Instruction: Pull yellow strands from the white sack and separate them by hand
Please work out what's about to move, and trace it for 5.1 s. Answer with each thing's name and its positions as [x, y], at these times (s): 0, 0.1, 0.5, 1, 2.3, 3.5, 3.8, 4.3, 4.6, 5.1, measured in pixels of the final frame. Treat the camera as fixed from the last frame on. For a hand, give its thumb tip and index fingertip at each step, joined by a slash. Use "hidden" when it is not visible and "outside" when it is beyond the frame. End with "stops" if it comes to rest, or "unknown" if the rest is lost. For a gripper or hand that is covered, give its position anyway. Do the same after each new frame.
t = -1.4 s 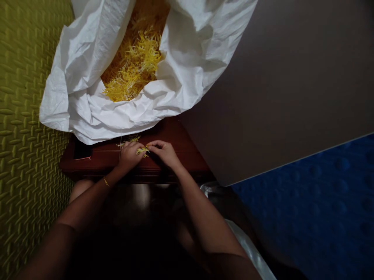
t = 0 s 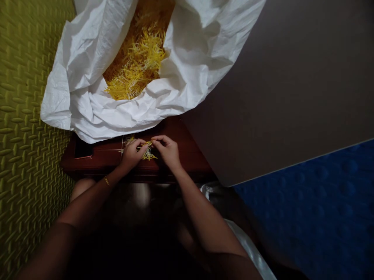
left hand: [146, 146]/[147, 145] [145, 145]/[147, 145] [145, 144]/[146, 145] [148, 145]/[145, 145] [150, 145]/[150, 145] [147, 146]/[148, 150] [147, 145]/[150, 147] [148, 146]/[151, 139] [150, 147]/[148, 137] [150, 146]/[149, 147]
right hand: [153, 141]/[152, 140] [152, 142]/[151, 141] [153, 140]/[153, 141] [153, 139]/[150, 140] [161, 136]/[161, 137] [150, 143]/[148, 145] [163, 136]/[161, 137] [173, 138]/[171, 135] [151, 142]/[149, 142] [154, 142]/[154, 140]

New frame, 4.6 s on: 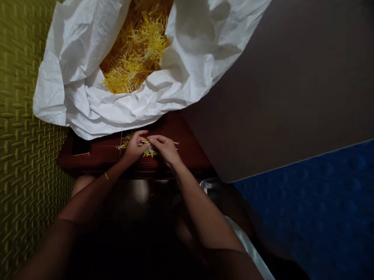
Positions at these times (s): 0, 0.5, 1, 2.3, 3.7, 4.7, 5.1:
left hand: [150, 144]/[148, 133] [149, 143]/[149, 144] [146, 143]/[148, 145] [148, 140]/[147, 138] [148, 144]/[149, 142] [147, 145]/[148, 146] [148, 143]/[146, 146]
right hand: [151, 139]/[149, 139] [154, 138]/[154, 136] [148, 142]/[144, 140] [170, 133]/[167, 131] [154, 139]/[153, 137] [149, 142]/[147, 144] [155, 137]/[156, 137]

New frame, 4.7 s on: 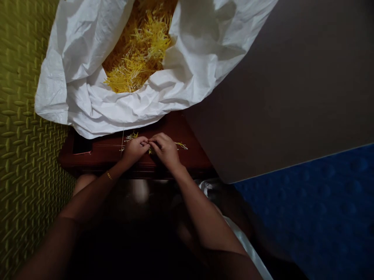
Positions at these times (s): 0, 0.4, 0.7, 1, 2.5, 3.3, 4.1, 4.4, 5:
tangled bunch of yellow strands: [149, 148] [151, 148] [155, 143] [157, 139] [144, 146] [146, 147] [148, 149] [147, 151] [146, 152]
left hand: [149, 145]/[150, 145] [149, 142]/[148, 146] [148, 140]/[148, 141] [148, 140]/[149, 140] [147, 141]/[144, 140] [150, 137]/[144, 140] [148, 140]/[149, 142] [148, 140]/[147, 143] [151, 140]/[147, 143]
right hand: [151, 141]/[148, 143] [157, 136]/[157, 137] [177, 134]/[175, 133] [176, 130]/[172, 127] [149, 141]/[146, 139] [151, 137]/[151, 137] [151, 138]/[149, 137] [151, 139]/[147, 140] [151, 138]/[152, 138]

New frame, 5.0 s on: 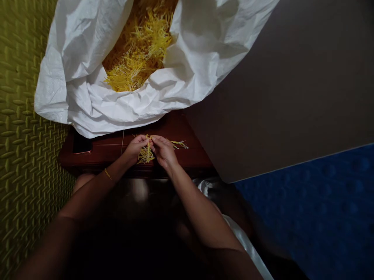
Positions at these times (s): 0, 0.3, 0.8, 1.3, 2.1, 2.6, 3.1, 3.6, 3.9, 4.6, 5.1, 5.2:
tangled bunch of yellow strands: [146, 151] [146, 150] [145, 149] [145, 149] [146, 152] [142, 143] [145, 141] [153, 138] [156, 139] [147, 143] stops
left hand: [152, 139]/[147, 142] [149, 140]/[148, 143] [149, 137]/[148, 140] [148, 138]/[150, 139] [152, 141]/[153, 144] [140, 128]/[141, 129] [139, 128]/[142, 129] [145, 136]/[142, 137] [150, 140]/[155, 133] [149, 141]/[148, 137] [149, 139]/[150, 140] [149, 138]/[149, 140]
right hand: [152, 137]/[152, 138] [148, 138]/[150, 137] [167, 130]/[167, 130] [172, 133]/[170, 128] [154, 135]/[152, 137] [181, 136]/[179, 134] [149, 142]/[149, 137] [160, 136]/[161, 133] [159, 137]/[160, 133] [152, 139]/[150, 136] [156, 137]/[153, 137] [155, 137]/[151, 138]

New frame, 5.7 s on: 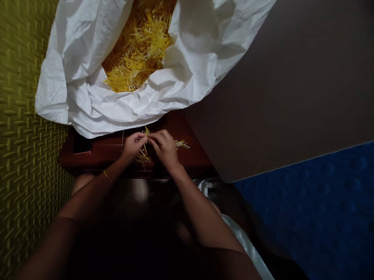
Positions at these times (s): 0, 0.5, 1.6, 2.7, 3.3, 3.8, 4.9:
tangled bunch of yellow strands: [144, 147] [143, 151] [146, 149] [143, 151] [145, 154] stops
right hand: [150, 139]/[146, 136] [149, 140]/[146, 140] [151, 137]/[150, 135] [147, 140]/[145, 140] [149, 137]/[149, 137] [148, 138]/[148, 138] [164, 133]/[163, 128]

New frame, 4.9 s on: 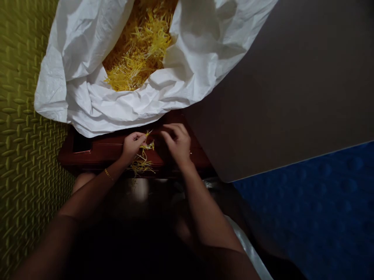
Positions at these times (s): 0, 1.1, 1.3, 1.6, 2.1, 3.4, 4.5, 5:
tangled bunch of yellow strands: [144, 154] [147, 157] [144, 154] [143, 153] [144, 151] [145, 151] [148, 136] [149, 136]
left hand: [147, 135]/[146, 137] [151, 135]/[149, 137] [140, 129]/[140, 130] [138, 127]/[138, 128] [141, 130]/[144, 130] [148, 143]/[147, 141] [144, 136]/[146, 125] [148, 137]/[150, 135]
right hand: [164, 132]/[163, 127] [161, 131]/[160, 132] [179, 129]/[178, 129] [176, 133]/[176, 129] [150, 138]/[149, 133] [156, 134]/[156, 131] [154, 135]/[155, 136] [154, 136]/[154, 136]

